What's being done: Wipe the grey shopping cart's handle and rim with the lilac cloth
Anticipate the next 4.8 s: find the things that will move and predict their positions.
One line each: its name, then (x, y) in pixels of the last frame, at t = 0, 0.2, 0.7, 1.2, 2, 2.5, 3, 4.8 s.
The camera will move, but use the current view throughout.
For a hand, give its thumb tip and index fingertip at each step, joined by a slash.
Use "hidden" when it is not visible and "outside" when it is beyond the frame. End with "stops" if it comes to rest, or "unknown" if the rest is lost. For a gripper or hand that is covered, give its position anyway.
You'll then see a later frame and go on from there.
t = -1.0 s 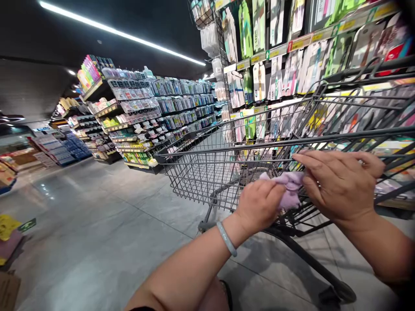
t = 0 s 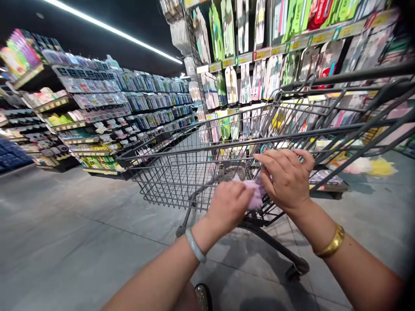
lilac cloth: (252, 194) (236, 174) (224, 170) (216, 162) (234, 173) (250, 189) (226, 170) (230, 174)
left hand: (245, 195)/(247, 189) (227, 181)/(228, 171) (220, 176)/(220, 166) (212, 171)/(211, 159) (228, 181)/(231, 173) (244, 200)/(247, 188) (231, 183)/(225, 161) (225, 184)/(228, 176)

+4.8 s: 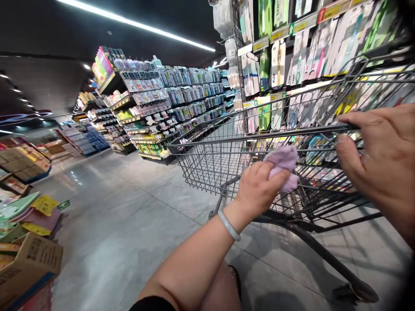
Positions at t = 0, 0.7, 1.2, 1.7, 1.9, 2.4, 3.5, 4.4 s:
lilac cloth: (283, 166) (254, 150) (251, 154) (286, 178) (255, 152) (277, 166) (235, 167) (237, 177)
grey wire shopping cart: hidden hidden (288, 157) (291, 156) (292, 156) (294, 155) (277, 154) (267, 157)
left hand: (275, 175)/(280, 168) (247, 161)/(248, 153) (249, 163)/(247, 156) (283, 184)/(283, 172) (251, 163)/(253, 151) (290, 174)/(281, 153) (224, 129)/(218, 148) (223, 130)/(218, 150)

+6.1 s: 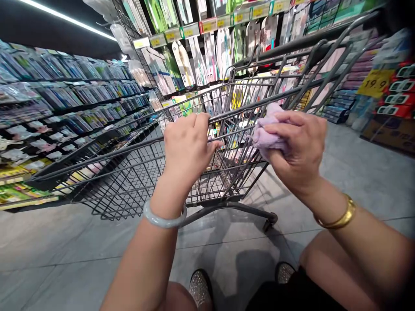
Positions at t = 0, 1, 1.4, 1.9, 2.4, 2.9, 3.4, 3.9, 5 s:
lilac cloth: (268, 132) (282, 124) (289, 120) (275, 123) (266, 129) (270, 131) (257, 132) (258, 141) (234, 158)
left hand: (223, 138)/(209, 123) (218, 122)/(207, 126) (217, 121)/(207, 127) (218, 121)/(206, 128) (210, 131)/(207, 115) stops
right hand: (259, 148)/(255, 138) (273, 141)/(269, 135) (276, 139)/(272, 131) (265, 143)/(259, 135) (259, 146)/(253, 138) (254, 151)/(253, 144) (248, 151)/(246, 147) (247, 158)/(246, 153) (234, 166)/(232, 163)

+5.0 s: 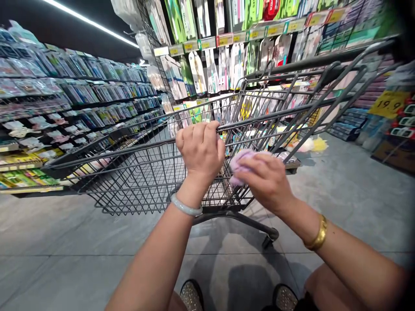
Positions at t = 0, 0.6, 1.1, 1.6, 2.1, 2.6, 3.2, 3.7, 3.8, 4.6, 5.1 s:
lilac cloth: (241, 167) (270, 130) (269, 133) (279, 143) (269, 150) (263, 154) (244, 173) (259, 163) (254, 169) (286, 147) (271, 154)
grey wire shopping cart: (209, 152) (206, 149) (205, 150) (205, 150) (206, 153) (202, 154) (200, 155) (216, 151) (219, 149) (231, 148) (226, 148)
left hand: (218, 136)/(218, 123) (219, 137)/(219, 123) (220, 137)/(220, 122) (221, 139)/(221, 120) (227, 150)/(229, 134) (229, 152)/(219, 148) (229, 149)/(219, 148) (235, 153)/(224, 146) (242, 151)/(235, 139) (247, 161)/(257, 137) (228, 149)/(223, 121)
right hand: (240, 174)/(239, 171) (252, 154)/(247, 149) (258, 154)/(251, 151) (267, 159)/(262, 157) (259, 165)/(254, 164) (253, 169)/(249, 167) (242, 182)/(241, 180) (255, 175)/(254, 170) (255, 176)/(253, 172) (287, 159)/(279, 154) (275, 163)/(269, 160)

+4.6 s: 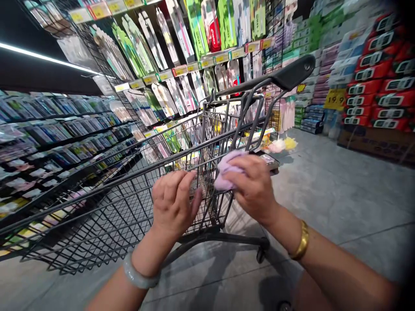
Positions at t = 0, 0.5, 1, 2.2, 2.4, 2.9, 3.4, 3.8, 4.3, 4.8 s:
lilac cloth: (228, 170) (218, 179) (209, 197) (167, 176) (177, 220) (168, 212) (168, 207) (169, 191) (148, 198) (123, 219)
grey wire shopping cart: (175, 183) (168, 185) (167, 187) (151, 195) (152, 198) (161, 197) (164, 194) (146, 213) (144, 208) (148, 202)
left hand: (199, 190)/(195, 170) (174, 183)/(158, 162) (143, 179)/(138, 179) (154, 180)/(148, 186) (141, 183)/(145, 172) (129, 179)/(129, 202) (137, 180)/(139, 197) (129, 187)/(140, 194) (120, 194)/(129, 200) (70, 216)/(83, 224)
right hand: (232, 181)/(223, 179) (225, 186)/(216, 186) (201, 205)/(195, 207) (168, 196)/(158, 195) (170, 228)/(164, 231) (152, 228)/(148, 227) (153, 226)/(147, 227) (170, 211)/(159, 217) (146, 221)/(137, 223) (121, 240)/(112, 244)

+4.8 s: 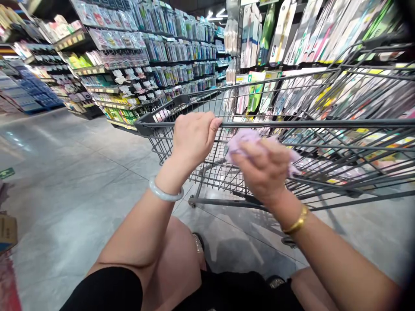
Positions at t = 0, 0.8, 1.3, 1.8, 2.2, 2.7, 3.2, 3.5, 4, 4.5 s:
lilac cloth: (250, 145) (231, 138) (248, 126) (246, 142) (238, 139) (228, 156) (230, 174) (228, 156) (223, 159) (205, 175)
grey wire shopping cart: (279, 143) (296, 149) (296, 160) (279, 155) (274, 153) (276, 162) (281, 165) (280, 164) (278, 160) (274, 164)
left hand: (222, 120)/(212, 131) (222, 119)/(207, 134) (224, 125)/(212, 137) (218, 128)/(203, 140) (216, 125)/(199, 142) (218, 133)/(207, 148) (221, 131)/(205, 150) (219, 131)/(205, 148) (187, 129)/(177, 145) (190, 132)/(182, 149)
right hand: (240, 159)/(236, 158) (221, 148)/(214, 143) (240, 141)/(235, 136) (234, 161)/(231, 158) (222, 159)/(219, 153) (205, 174)/(203, 171) (208, 181)/(207, 180) (203, 171)/(200, 167) (204, 170)/(201, 168) (184, 179)/(179, 177)

